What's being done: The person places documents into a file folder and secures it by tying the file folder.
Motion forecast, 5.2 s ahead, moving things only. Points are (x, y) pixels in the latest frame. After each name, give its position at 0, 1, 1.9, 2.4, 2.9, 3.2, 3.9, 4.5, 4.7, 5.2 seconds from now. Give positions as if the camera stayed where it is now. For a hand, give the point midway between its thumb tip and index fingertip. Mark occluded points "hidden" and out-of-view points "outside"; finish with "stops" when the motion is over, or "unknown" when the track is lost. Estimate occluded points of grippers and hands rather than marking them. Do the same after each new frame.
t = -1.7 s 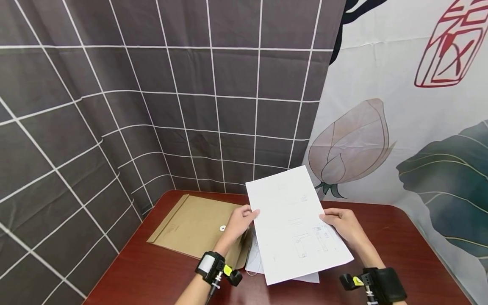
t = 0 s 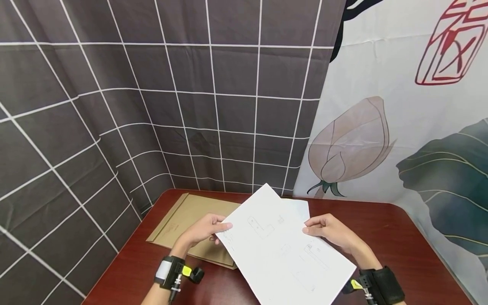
white sheet with sketches: (284, 252) (272, 218) (281, 212) (292, 209) (295, 212) (296, 213) (300, 216) (302, 226) (300, 231) (292, 238)
brown string-tie file folder: (194, 220) (194, 220) (194, 220) (194, 220) (194, 220) (202, 234) stops
left hand: (234, 231) (223, 218) (223, 226) (239, 250) (247, 261) (247, 261) (244, 250) stops
right hand: (306, 232) (325, 204) (337, 202) (347, 203) (350, 206) (352, 207) (356, 210) (358, 218) (354, 221) (344, 228)

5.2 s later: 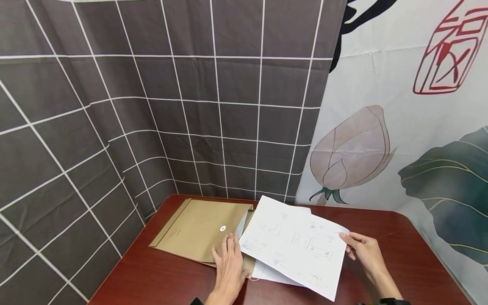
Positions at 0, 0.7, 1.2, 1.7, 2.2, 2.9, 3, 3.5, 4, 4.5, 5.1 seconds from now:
white sheet with sketches: (294, 244) (289, 249) (287, 248) (280, 242) (275, 239) (273, 239) (273, 239) (271, 238) (269, 238) (266, 237) (264, 236)
right hand: (346, 234) (335, 236) (333, 235) (324, 228) (313, 225) (308, 223) (308, 222) (304, 221) (299, 220) (293, 218) (286, 216)

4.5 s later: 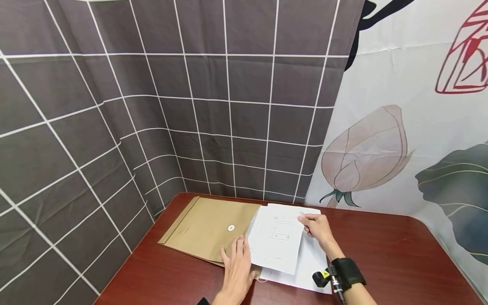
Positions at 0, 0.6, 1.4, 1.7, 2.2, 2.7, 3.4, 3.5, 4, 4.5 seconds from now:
white sheet with sketches: (274, 238) (272, 237) (270, 237) (269, 237) (266, 236) (264, 236) (262, 236) stops
right hand: (303, 220) (295, 218) (290, 216) (287, 216) (283, 215) (280, 214) (275, 214) (275, 214) (274, 217) (274, 233)

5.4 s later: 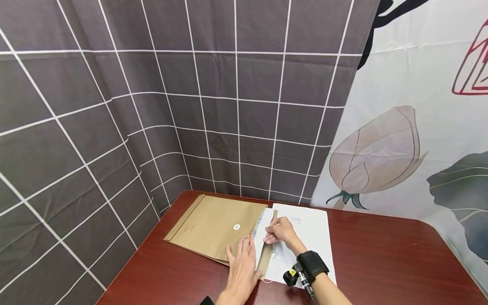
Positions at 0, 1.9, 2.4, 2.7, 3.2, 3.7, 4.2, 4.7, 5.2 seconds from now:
white sheet with sketches: (263, 234) (259, 222) (259, 222) (254, 225) (254, 225) hidden hidden hidden hidden
left hand: (260, 256) (261, 255) (260, 255) (259, 254) (257, 252) (269, 248) (274, 241) stops
right hand: (270, 230) (260, 231) (260, 231) (268, 228) (305, 222) (332, 232) (340, 241) (334, 246) (330, 246)

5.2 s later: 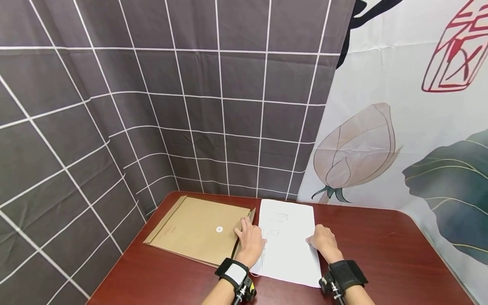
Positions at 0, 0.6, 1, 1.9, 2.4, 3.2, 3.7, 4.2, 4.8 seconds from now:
white sheet with L-shaped drawing: (287, 240) (288, 239) (292, 234) (301, 237) (304, 249) (301, 261) (301, 264) (289, 243) (281, 232)
left hand: (264, 239) (266, 238) (271, 232) (266, 218) (254, 214) (256, 243) (255, 258) (242, 245) (233, 238)
right hand: (316, 240) (317, 242) (321, 235) (328, 222) (320, 224) (315, 231) (311, 232) (343, 208) (332, 228)

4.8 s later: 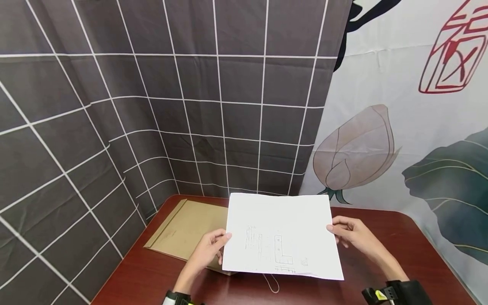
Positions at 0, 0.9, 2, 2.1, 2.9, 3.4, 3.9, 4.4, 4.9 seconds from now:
white sheet with L-shaped drawing: (281, 235) (285, 231) (300, 221) (300, 221) (300, 225) (299, 229) (292, 236) (288, 239) (281, 243)
left hand: (233, 240) (234, 238) (244, 267) (244, 267) (242, 259) (241, 255) stops
right hand: (332, 230) (334, 228) (348, 226) (348, 226) (347, 231) (346, 239) (336, 246) (330, 251) (322, 257)

